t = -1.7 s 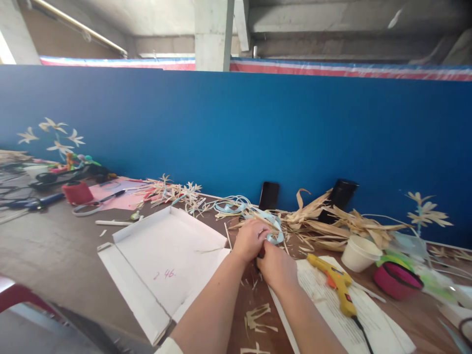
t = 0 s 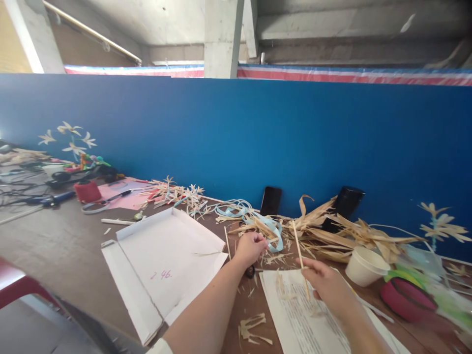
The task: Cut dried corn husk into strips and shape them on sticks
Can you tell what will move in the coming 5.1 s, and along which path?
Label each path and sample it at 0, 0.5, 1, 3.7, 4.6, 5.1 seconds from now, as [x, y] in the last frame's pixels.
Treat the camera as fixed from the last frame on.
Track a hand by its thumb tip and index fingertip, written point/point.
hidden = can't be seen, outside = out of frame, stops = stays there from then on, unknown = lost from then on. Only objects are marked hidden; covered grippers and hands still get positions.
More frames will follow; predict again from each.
thin wooden stick: [300, 258] [291, 254] [281, 251] [302, 249] [290, 247] [288, 251]
narrow corn husk strip: [270, 242] [273, 247] [282, 253] [282, 253] [295, 248] [293, 254]
left hand: [267, 242]/[268, 247] [272, 247]/[273, 251] [282, 252]/[280, 255] [280, 249]/[277, 254] [290, 255]/[287, 253] [289, 257]/[285, 259]
right hand: [303, 267]/[298, 260] [297, 264]/[292, 266] [288, 259]/[285, 259] [307, 261]/[303, 255] [297, 263]/[293, 252] [294, 264]/[290, 253]

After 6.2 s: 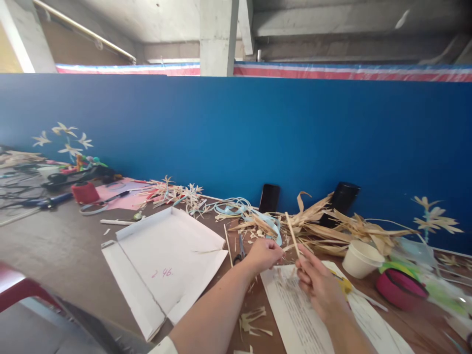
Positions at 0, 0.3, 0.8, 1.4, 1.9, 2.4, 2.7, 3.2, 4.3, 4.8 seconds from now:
thin wooden stick: [295, 244] [286, 251] [285, 254] [305, 245] [314, 250] [310, 251] [314, 251] [329, 252] [322, 249] [322, 250]
narrow corn husk strip: [288, 248] [288, 253] [285, 252] [288, 250] [294, 264] [290, 265] [295, 266] [294, 257] [294, 252] [295, 252]
left hand: [282, 252]/[283, 256] [282, 255]/[281, 259] [279, 252]/[280, 256] [280, 253]/[281, 258] [284, 267]/[286, 269] [284, 267]/[284, 269] [285, 270]/[284, 272] [284, 261]/[285, 265] [287, 254]/[284, 259] [286, 256]/[285, 260]
right hand: [300, 257]/[300, 244] [294, 259]/[289, 249] [290, 260]/[285, 250] [307, 255]/[306, 247] [299, 254]/[301, 261] [297, 259]/[300, 262] [298, 257]/[301, 263] [307, 253]/[315, 265] [304, 256]/[303, 256] [304, 256]/[308, 262]

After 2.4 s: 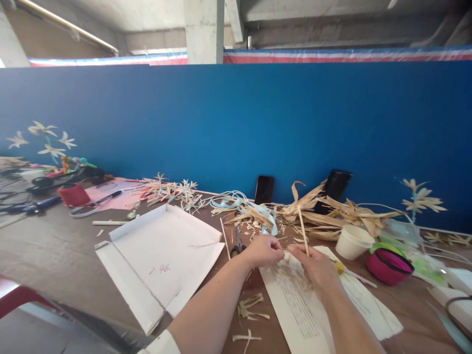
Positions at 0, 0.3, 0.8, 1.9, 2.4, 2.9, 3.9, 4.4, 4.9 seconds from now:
thin wooden stick: [305, 238] [308, 237] [323, 237] [316, 235] [316, 236] [310, 236] [304, 235] [292, 234] [284, 238]
narrow corn husk strip: [286, 252] [290, 253] [290, 244] [289, 239] [290, 240] [288, 244] [291, 242] [286, 240] [283, 242]
left hand: [280, 255]/[280, 256] [281, 257]/[281, 259] [280, 249]/[281, 252] [282, 242]/[280, 247] [281, 244]/[281, 248] [282, 245]/[282, 247] [290, 247]/[287, 248] [285, 242]/[282, 246] [282, 246]/[280, 248]
right hand: [292, 246]/[295, 248] [293, 244]/[296, 250] [301, 240]/[309, 251] [298, 243]/[298, 243] [299, 243]/[303, 248] [295, 245]/[296, 237] [289, 245]/[289, 245] [295, 243]/[287, 236] [289, 247]/[286, 239]

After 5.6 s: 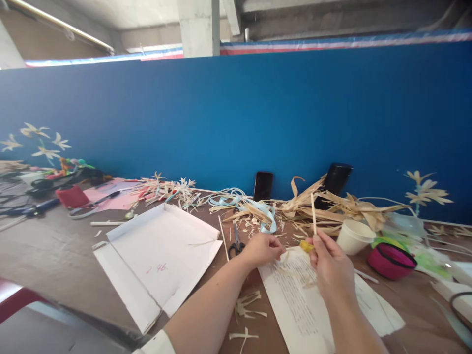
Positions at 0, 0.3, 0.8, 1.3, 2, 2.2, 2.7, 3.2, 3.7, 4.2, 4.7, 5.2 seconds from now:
thin wooden stick: [314, 224] [324, 229] [358, 236] [365, 242] [358, 242] [328, 233] [309, 241] [307, 239] [306, 237] [301, 238] [311, 233] [281, 233]
narrow corn husk strip: [291, 248] [289, 249] [290, 251] [289, 245] [288, 235] [288, 232] [289, 241] [275, 248] [277, 251] [285, 249] [288, 246] [284, 234]
left hand: [282, 250]/[282, 254] [282, 250]/[282, 254] [287, 253]/[286, 253] [298, 263]/[299, 264] [305, 254]/[304, 257] [285, 231]/[284, 234] [285, 236]/[279, 241] [271, 250]/[270, 253] [273, 254]/[272, 256] [285, 248]/[280, 249] [284, 249]/[282, 248] [283, 238]/[277, 242]
right hand: [313, 235]/[315, 227] [321, 234]/[320, 228] [353, 237]/[354, 235] [359, 241]/[359, 239] [352, 240]/[355, 242] [323, 237]/[324, 236] [297, 239]/[294, 242] unknown

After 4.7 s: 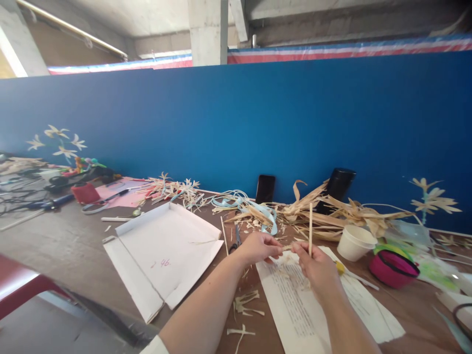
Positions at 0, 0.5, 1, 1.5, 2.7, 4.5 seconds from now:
thin wooden stick: [310, 236] [281, 235] [281, 236] [279, 241] [311, 242] [298, 234]
narrow corn husk strip: [288, 248] [284, 235] [284, 237] [281, 239] [293, 243] [279, 228]
left hand: [283, 250]/[281, 250] [282, 239]/[276, 243] [283, 239]/[279, 245] [278, 244]/[277, 246] [284, 248]/[288, 246] [278, 237]/[279, 242]
right hand: [294, 243]/[292, 246] [288, 245]/[282, 236] [287, 246]/[283, 238] [283, 248]/[279, 239] [296, 241]/[295, 246] [301, 238]/[290, 232]

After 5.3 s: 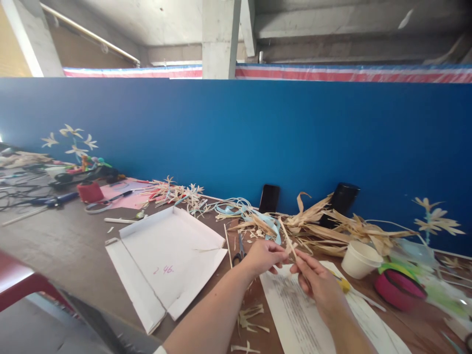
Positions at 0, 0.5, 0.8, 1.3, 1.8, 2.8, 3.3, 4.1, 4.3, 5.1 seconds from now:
thin wooden stick: [291, 245] [292, 245] [287, 248] [290, 245] [299, 244] [288, 282] [297, 245] [308, 246] [287, 252] [302, 246]
narrow corn husk strip: [290, 249] [287, 247] [288, 249] [283, 250] [286, 250] [281, 236] [283, 241] [285, 250] [287, 250] [286, 255]
left hand: [290, 254]/[288, 258] [285, 245]/[284, 247] [286, 248]/[281, 250] [282, 247]/[279, 250] [284, 257]/[282, 255] [281, 242]/[277, 240] [283, 244]/[279, 246] [283, 255]/[280, 257] [285, 253]/[281, 255] [281, 260]/[279, 262]
right hand: [297, 257]/[293, 249] [297, 257]/[294, 249] [293, 259]/[289, 251] [296, 258]/[291, 249] [303, 255]/[301, 248] [284, 274]/[288, 284] [302, 257]/[299, 248] [309, 255]/[310, 244] [295, 257]/[292, 245] [302, 254]/[299, 251]

